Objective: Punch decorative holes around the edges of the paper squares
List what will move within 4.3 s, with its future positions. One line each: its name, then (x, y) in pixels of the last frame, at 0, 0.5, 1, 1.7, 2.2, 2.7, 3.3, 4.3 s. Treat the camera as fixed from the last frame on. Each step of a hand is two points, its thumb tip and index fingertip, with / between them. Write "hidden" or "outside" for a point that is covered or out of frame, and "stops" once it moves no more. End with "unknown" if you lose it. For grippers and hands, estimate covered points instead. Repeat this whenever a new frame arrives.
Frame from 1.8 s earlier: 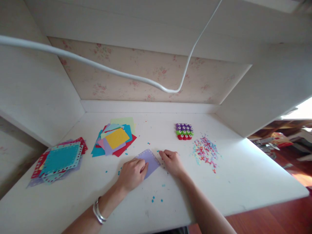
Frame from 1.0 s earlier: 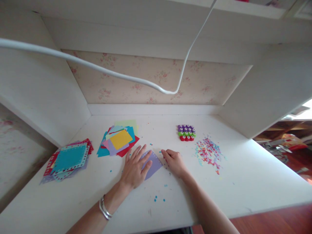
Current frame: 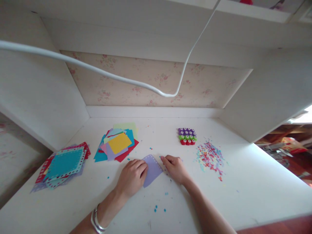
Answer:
left hand: (146, 167)/(150, 168) (145, 167)/(150, 168) (145, 167)/(150, 167) (142, 165)/(148, 165) (143, 166)/(148, 167) (143, 167)/(149, 167) (143, 166)/(149, 167) (190, 144)/(181, 130)
right hand: (162, 157)/(168, 167) (162, 157)/(167, 168) (162, 157)/(166, 167) (183, 144)/(180, 151) (180, 145)/(177, 152) (179, 145)/(176, 153) (179, 145)/(177, 151) (196, 126)/(191, 127)

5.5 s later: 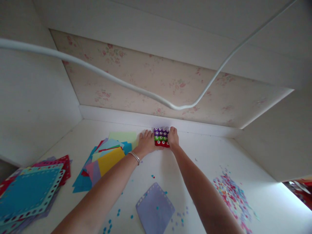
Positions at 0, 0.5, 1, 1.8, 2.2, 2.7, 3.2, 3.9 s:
lavender paper square: (155, 209) (155, 209) (155, 209) (150, 203) (148, 204) (152, 205) stops
red craft punch: (167, 144) (168, 145) (168, 145) (168, 145) (168, 145) (168, 145) (167, 145) (161, 177)
left hand: (163, 147)/(155, 134) (146, 182)/(147, 178) (148, 230)/(152, 229) (142, 216)/(147, 209) (141, 218)/(146, 212) (141, 218)/(146, 212) (139, 214)/(146, 207) (143, 218)/(147, 202)
right hand: (171, 126)/(170, 128) (179, 158)/(178, 170) (173, 180)/(171, 193) (162, 201)/(154, 196) (160, 205)/(152, 199) (181, 198)/(176, 193) (169, 152)/(167, 144) (161, 184)/(163, 171)

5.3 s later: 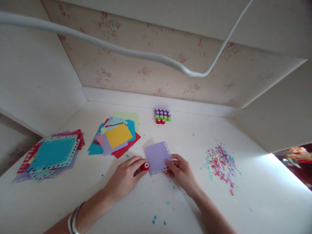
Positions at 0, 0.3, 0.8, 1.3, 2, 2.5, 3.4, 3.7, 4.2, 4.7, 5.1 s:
left hand: (146, 170)/(148, 163) (144, 166)/(146, 160) (144, 166)/(145, 160) (144, 166)/(146, 160) (146, 166)/(150, 161) (147, 168)/(151, 164) (149, 162)/(151, 162) (153, 165)/(152, 165) (152, 167)/(148, 165) (149, 164)/(146, 165) (142, 172)/(144, 165)
right hand: (166, 159)/(166, 160) (166, 158)/(167, 159) (166, 157)/(166, 158) (166, 156)/(166, 157) (166, 161)/(167, 150) (161, 167)/(157, 160) (160, 166)/(157, 159) (161, 166)/(158, 159) stops

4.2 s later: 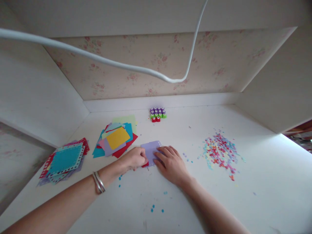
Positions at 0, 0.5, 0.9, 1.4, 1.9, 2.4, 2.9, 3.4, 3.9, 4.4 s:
lavender paper square: (152, 153) (151, 154) (151, 154) (151, 152) (151, 152) (151, 152) (151, 152) (151, 152) (157, 152) (160, 150)
red craft punch: (145, 163) (139, 161) (137, 162) (154, 159) (175, 139) (191, 137) stops
red craft punch: (158, 120) (158, 120) (158, 120) (158, 120) (158, 120) (158, 120) (158, 120) (148, 146) (145, 160) (146, 159)
left hand: (147, 162)/(144, 161) (143, 158)/(142, 160) (138, 167)/(140, 160) (152, 162)/(154, 156) (148, 161)/(151, 159) (149, 166)/(153, 161) (150, 168)/(154, 162) (142, 159)/(144, 149) (144, 162)/(148, 156) (146, 162)/(147, 157)
right hand: (156, 160)/(154, 155) (156, 160)/(154, 155) (156, 159)/(153, 154) (154, 161)/(150, 154) (176, 139)/(177, 138) (183, 133)/(187, 128) (156, 122)/(154, 118) (148, 148)/(147, 138) (160, 154)/(162, 142) (164, 150)/(164, 143)

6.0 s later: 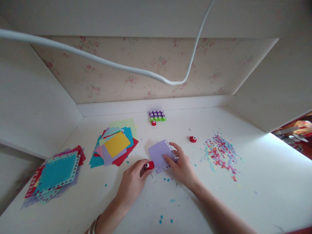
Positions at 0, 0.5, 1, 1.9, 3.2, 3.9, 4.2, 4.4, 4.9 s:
lavender paper square: (162, 156) (162, 156) (161, 157) (158, 160) stops
red craft punch: (150, 166) (150, 166) (150, 166) (152, 167) (153, 167) (142, 169) (145, 169) (148, 175) (163, 163)
left hand: (150, 169)/(151, 163) (150, 170)/(151, 163) (151, 170)/(151, 163) (150, 169)/(153, 165) (153, 164)/(150, 166) (142, 168)/(142, 166) (145, 173)/(144, 163) (147, 178)/(146, 166) (148, 182)/(146, 169)
right hand: (166, 156)/(168, 144) (167, 155)/(169, 144) (165, 156)/(168, 145) (162, 166)/(159, 159) (163, 166)/(159, 158) (163, 166)/(159, 159) (161, 166)/(158, 156) (153, 178)/(147, 167) (168, 163)/(166, 161)

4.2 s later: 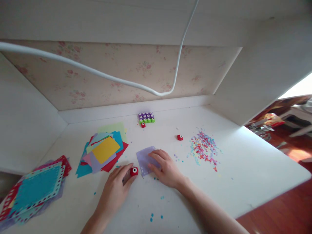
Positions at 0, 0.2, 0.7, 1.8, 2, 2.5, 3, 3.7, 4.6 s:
red craft punch: (134, 172) (137, 176) (151, 163) (181, 138) stops
red craft punch: (143, 125) (143, 125) (143, 125) (143, 125) (143, 125) (143, 126) (134, 161) (136, 165) (137, 166)
left hand: (135, 175)/(134, 166) (137, 179)/(135, 168) (137, 183)/(135, 171) (136, 182)/(139, 179) (137, 183)/(141, 183) (140, 184)/(144, 173) (130, 173)/(131, 164) (134, 168)/(136, 163) (134, 170)/(136, 163)
right hand: (149, 166)/(146, 157) (141, 178)/(136, 168) (155, 163)/(154, 161) (182, 134)/(182, 133) (166, 135)/(164, 135) (140, 127)/(139, 125) (133, 164)/(128, 156) (157, 154)/(156, 150) (152, 155)/(153, 152)

